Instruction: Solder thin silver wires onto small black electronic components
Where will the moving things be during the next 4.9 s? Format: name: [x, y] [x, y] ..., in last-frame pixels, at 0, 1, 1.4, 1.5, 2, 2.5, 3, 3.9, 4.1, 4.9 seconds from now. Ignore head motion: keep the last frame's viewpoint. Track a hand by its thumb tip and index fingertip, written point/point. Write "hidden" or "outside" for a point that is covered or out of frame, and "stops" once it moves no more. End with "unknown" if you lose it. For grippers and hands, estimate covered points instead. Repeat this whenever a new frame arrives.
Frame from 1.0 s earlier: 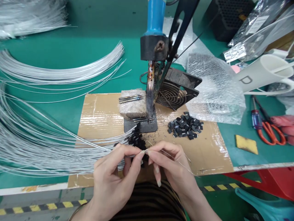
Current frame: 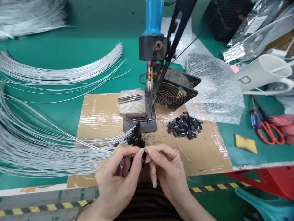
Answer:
pair of thin silver wires: [69, 133] [70, 133] [71, 134] [71, 133] [69, 133] [73, 133] [72, 131] [72, 129] [73, 128] [75, 127]
strand of solder wire: [169, 161] [190, 159] [188, 162] [187, 161] [187, 161] [188, 159] [188, 155] [176, 152] [176, 152] [174, 153]
small black electronic component: hidden [168, 131] [168, 131] [168, 131] [169, 130] [164, 133] [166, 131] [149, 143] stops
left hand: [139, 153]/[141, 154] [138, 148]/[139, 149] [140, 149]/[141, 151] [139, 149]/[141, 151] [140, 148]/[142, 152] [138, 147]/[139, 149] [136, 145]/[137, 147] [136, 144]/[137, 147] [139, 146]/[140, 149] [142, 145]/[143, 150]
right hand: [150, 151]/[146, 152] [170, 132]/[172, 131] [169, 132]/[171, 130] [168, 131]/[171, 130] [169, 131]/[170, 130] [168, 135]/[167, 133] [169, 135]/[165, 132] [152, 140]/[150, 141] [152, 140]/[149, 141] [151, 141]/[147, 141]

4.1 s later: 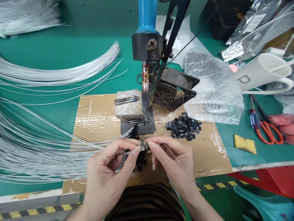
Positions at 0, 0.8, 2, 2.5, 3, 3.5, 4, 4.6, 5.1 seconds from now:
pair of thin silver wires: [65, 133] [67, 132] [68, 125] [68, 123] stops
strand of solder wire: [174, 156] [172, 157] [170, 154] [171, 149] stops
small black electronic component: [147, 146] [145, 147] [146, 130] [147, 126] stops
left hand: [136, 149]/[138, 153] [139, 149]/[141, 154] [140, 133]/[141, 137] [139, 128]/[140, 131] [139, 126]/[140, 130] [138, 127]/[139, 130] [138, 126]/[140, 129] stops
right hand: [149, 144]/[146, 144] [149, 144]/[145, 144] [156, 140]/[161, 149] [154, 134]/[161, 143] stops

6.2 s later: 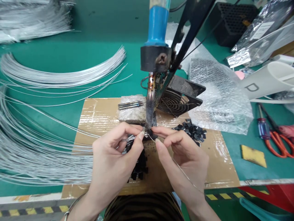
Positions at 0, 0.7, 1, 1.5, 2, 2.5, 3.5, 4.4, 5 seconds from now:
right hand: [157, 143]/[162, 152] [156, 143]/[161, 150] [156, 143]/[160, 150] [156, 144]/[160, 150] [156, 144]/[159, 151] [156, 142]/[159, 149] [156, 142]/[157, 148] [154, 143]/[157, 148] [154, 144]/[155, 147]

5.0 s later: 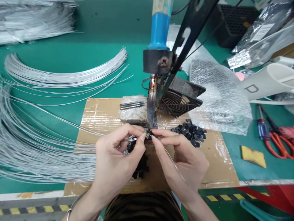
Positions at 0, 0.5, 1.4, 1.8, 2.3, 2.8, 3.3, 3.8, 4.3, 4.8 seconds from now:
pair of thin silver wires: [72, 125] [73, 127] [71, 133] [71, 134] hidden hidden hidden hidden hidden hidden
strand of solder wire: [171, 160] [180, 159] [203, 152] [203, 154] [202, 153] [200, 151] [198, 150] [197, 149] [190, 157] [174, 170]
small black electronic component: [151, 134] [150, 136] [144, 139] [145, 141] hidden hidden hidden hidden hidden hidden
pair of thin silver wires: hidden hidden hidden hidden hidden [68, 96] [67, 93] [64, 94] [42, 127] [56, 145]
left hand: [142, 136]/[145, 141] [142, 137]/[144, 141] [134, 141]/[134, 144] [135, 144]/[136, 148] [116, 160]/[114, 150] [116, 145]/[120, 142] [111, 85]/[106, 84] [98, 80]/[98, 82] [115, 143]/[109, 151] [131, 156]/[127, 166]
right hand: [154, 143]/[156, 146] [166, 138]/[168, 141] [215, 143]/[196, 148] [214, 144]/[188, 147] [213, 145]/[185, 148] [206, 144]/[185, 149] [203, 141]/[184, 146] [200, 140]/[183, 146] [183, 149]/[175, 159] [149, 158]/[152, 170]

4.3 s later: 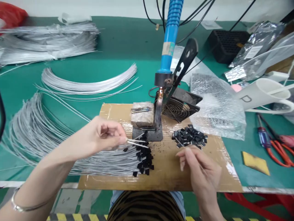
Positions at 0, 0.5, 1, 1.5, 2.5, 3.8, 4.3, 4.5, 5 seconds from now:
strand of solder wire: [191, 155] [177, 165] [174, 161] [182, 151] [173, 157] [173, 156] [173, 155] [174, 155] [174, 158]
pair of thin silver wires: [86, 119] [95, 132] [91, 131] [91, 129] [100, 129] stops
left hand: [128, 138]/[123, 146] [141, 150]/[136, 159] [147, 157]/[148, 155] [150, 148]/[147, 157] [148, 148]/[148, 155] [148, 151]/[149, 158] [148, 151]/[150, 157] [148, 151]/[150, 156] [148, 151]/[150, 158]
right hand: [185, 148]/[178, 157] [155, 154]/[158, 164] [158, 155]/[160, 166] [172, 145]/[171, 156] [157, 149]/[153, 147] [159, 149]/[155, 152] stops

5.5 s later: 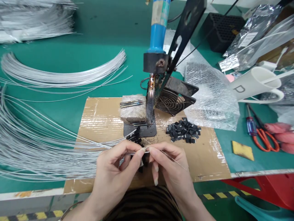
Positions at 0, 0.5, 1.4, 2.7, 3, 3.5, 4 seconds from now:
left hand: [141, 151]/[143, 158] [140, 150]/[143, 155] [141, 151]/[143, 157] [141, 150]/[143, 152] [141, 150]/[144, 153] [142, 151]/[144, 157] [142, 150]/[145, 154]
right hand: [151, 148]/[147, 152] [152, 149]/[149, 153] [152, 148]/[147, 152] [152, 151]/[149, 149] [152, 150]/[149, 150] [153, 151]/[151, 157] [154, 149]/[151, 151]

